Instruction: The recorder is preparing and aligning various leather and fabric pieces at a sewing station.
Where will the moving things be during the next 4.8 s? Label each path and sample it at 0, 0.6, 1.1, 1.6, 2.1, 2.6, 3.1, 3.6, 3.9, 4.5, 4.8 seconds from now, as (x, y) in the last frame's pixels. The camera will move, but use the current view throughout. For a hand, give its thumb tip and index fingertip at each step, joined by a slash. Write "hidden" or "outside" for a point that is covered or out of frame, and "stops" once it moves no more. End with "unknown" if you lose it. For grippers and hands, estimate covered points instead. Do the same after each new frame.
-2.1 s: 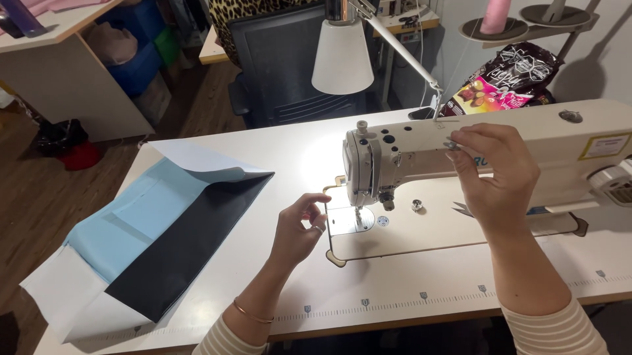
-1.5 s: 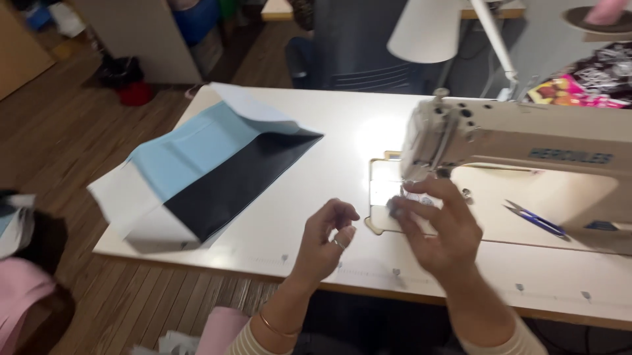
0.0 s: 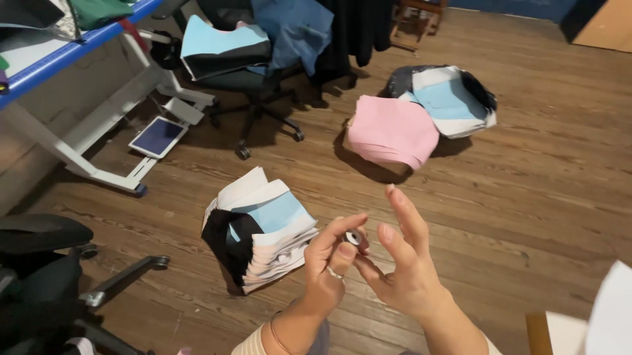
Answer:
small metal bobbin: (353, 238) (283, 69) hidden hidden hidden outside (210, 1) (205, 102) (162, 164) outside hidden
left hand: (351, 246)/(365, 219) (288, 80)/(278, 68) outside outside outside outside (213, 12)/(196, 22) (211, 120)/(189, 140) (174, 179)/(131, 213) outside unknown
right hand: (354, 254)/(380, 224) (295, 67)/(289, 42) outside outside outside outside outside (195, 78)/(192, 65) (150, 136)/(137, 128) outside unknown

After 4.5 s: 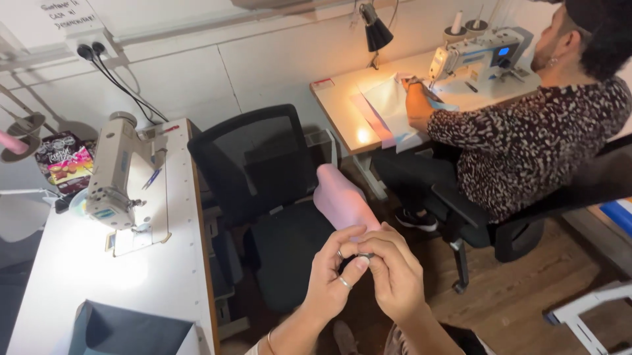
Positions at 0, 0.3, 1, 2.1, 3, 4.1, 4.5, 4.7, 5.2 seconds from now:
small metal bobbin: (363, 257) (376, 163) (340, 99) hidden hidden hidden outside hidden hidden
left hand: (365, 261)/(364, 231) (356, 180)/(350, 152) (320, 113)/(306, 86) (268, 87)/(251, 76) (174, 106)/(132, 98) outside outside (277, 313)/(276, 322) (224, 249)/(213, 260)
right hand: (370, 253)/(364, 247) (376, 163)/(378, 156) (341, 102)/(344, 95) (341, 101)/(343, 100) (188, 147)/(187, 143) outside outside (245, 332)/(243, 337) (215, 239)/(211, 244)

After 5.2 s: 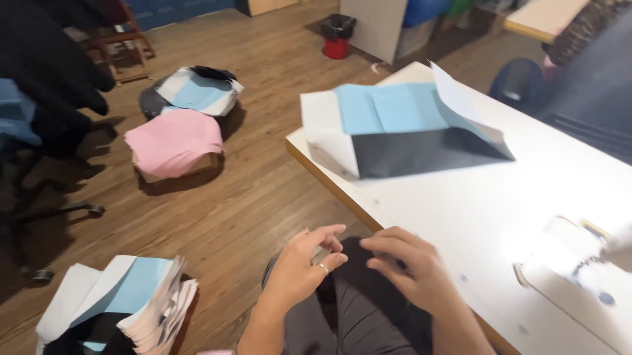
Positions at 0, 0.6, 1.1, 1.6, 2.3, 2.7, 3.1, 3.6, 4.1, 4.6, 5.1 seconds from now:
blue, black and white sewn panel: (400, 128) (400, 128) (396, 113) (421, 148) (421, 144) (443, 104) (455, 124) (422, 124) stops
pink fabric panel with seam: (314, 296) (314, 296) (314, 296) (314, 296) (314, 296) (314, 296) (314, 296) (314, 296) (250, 316) (250, 305) (260, 279)
left hand: (342, 260)/(342, 229) (396, 210)/(397, 191) (425, 153)/(406, 122) (387, 177)/(402, 152) (389, 169)/(389, 152) (407, 140)/(407, 136) (426, 179)/(442, 161) (263, 259)/(254, 239) (265, 281)/(273, 265) (266, 265)/(262, 260) (287, 194)/(297, 202)
right hand: (367, 261)/(364, 243) (551, 299)/(555, 272) (628, 267)/outside (602, 277)/(606, 267) (491, 241)/(495, 205) (535, 156)/(550, 135) (450, 215)/(447, 184) (397, 264)/(377, 232) (380, 256)/(363, 230) (380, 250)/(363, 226) (368, 216)/(355, 191)

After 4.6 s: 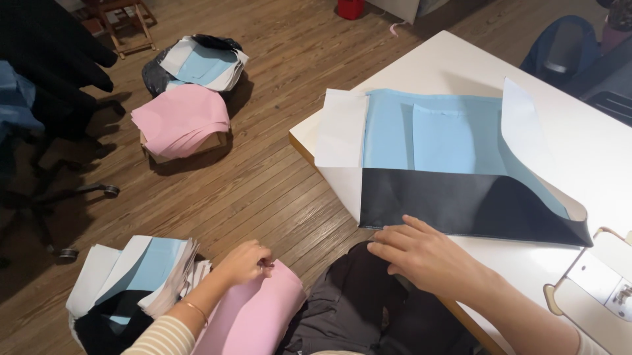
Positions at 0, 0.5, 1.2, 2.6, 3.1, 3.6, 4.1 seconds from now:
pink fabric panel with seam: (255, 311) (259, 307) (265, 304) (170, 184) (158, 177) (263, 237) (258, 265)
left hand: (269, 271)/(266, 265) (287, 214)/(298, 223) (210, 274)/(194, 280) outside (98, 102)/(134, 77) (195, 170)/(235, 156) (291, 194)/(314, 189)
right hand: (389, 273)/(372, 247) (378, 241)/(364, 210) (308, 212)/(307, 203) (323, 142)/(320, 139) (321, 183)/(318, 162) (312, 234)/(296, 211) (413, 213)/(413, 161)

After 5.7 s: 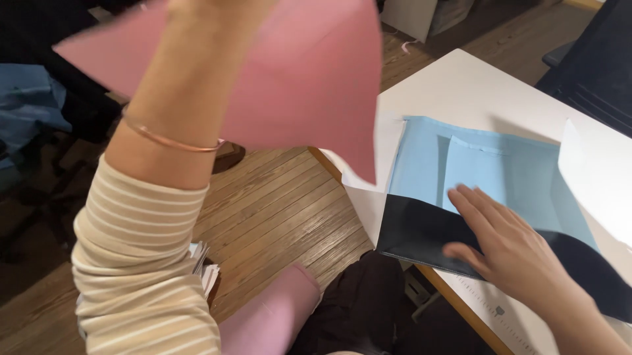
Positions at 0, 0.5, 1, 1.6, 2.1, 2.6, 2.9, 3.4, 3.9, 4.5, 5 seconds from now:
blue, black and white sewn panel: (484, 192) (500, 212) (500, 212) (474, 251) (499, 229) (511, 220) (494, 207) (485, 214) (414, 209) (415, 243) (422, 260)
pink fabric panel with seam: hidden (324, 187) (499, 119) (439, 145) (413, 143) (408, 149) (388, 157) (392, 147) (433, 110) (444, 135) (432, 148)
right hand: (444, 256)/(451, 198) (316, 269)/(342, 214) (457, 202)/(445, 208) (474, 269)/(473, 231) (483, 285)/(463, 256) (455, 235)/(429, 214) (419, 231)/(423, 226) (436, 232)/(419, 232) (387, 150)/(397, 138) (382, 210)/(362, 191) (382, 190)/(391, 185)

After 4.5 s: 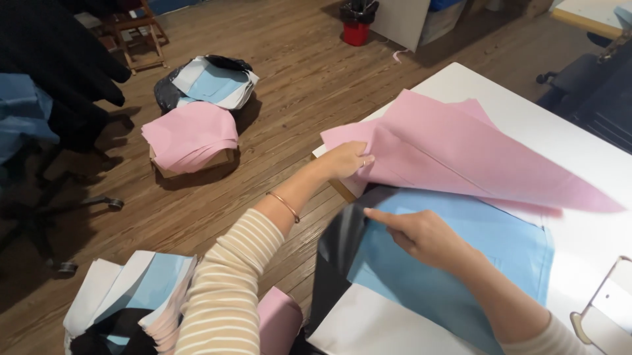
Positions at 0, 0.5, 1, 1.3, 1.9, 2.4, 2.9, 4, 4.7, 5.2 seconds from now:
blue, black and white sewn panel: (439, 266) (448, 284) (453, 272) (478, 207) (456, 256) (471, 255) (475, 254) (520, 270) (462, 272) (470, 269)
pink fabric panel with seam: (454, 153) (446, 167) (450, 136) (471, 48) (423, 115) (376, 133) (393, 117) hidden (534, 158) (524, 158)
left hand: (375, 155)/(365, 156) (400, 205)/(375, 191) (386, 175)/(368, 165) (397, 96)/(379, 91) (396, 149)/(388, 140) (386, 160)/(374, 164) (391, 146)/(374, 142) unknown
right hand: (396, 229)/(375, 209) (396, 208)/(403, 203) (420, 212)/(422, 201) (474, 187)/(484, 191) (423, 196)/(425, 190) (398, 252)/(410, 252) (431, 203)/(448, 207) (443, 203)/(446, 199) (448, 195)/(454, 188) (452, 187)/(461, 185)

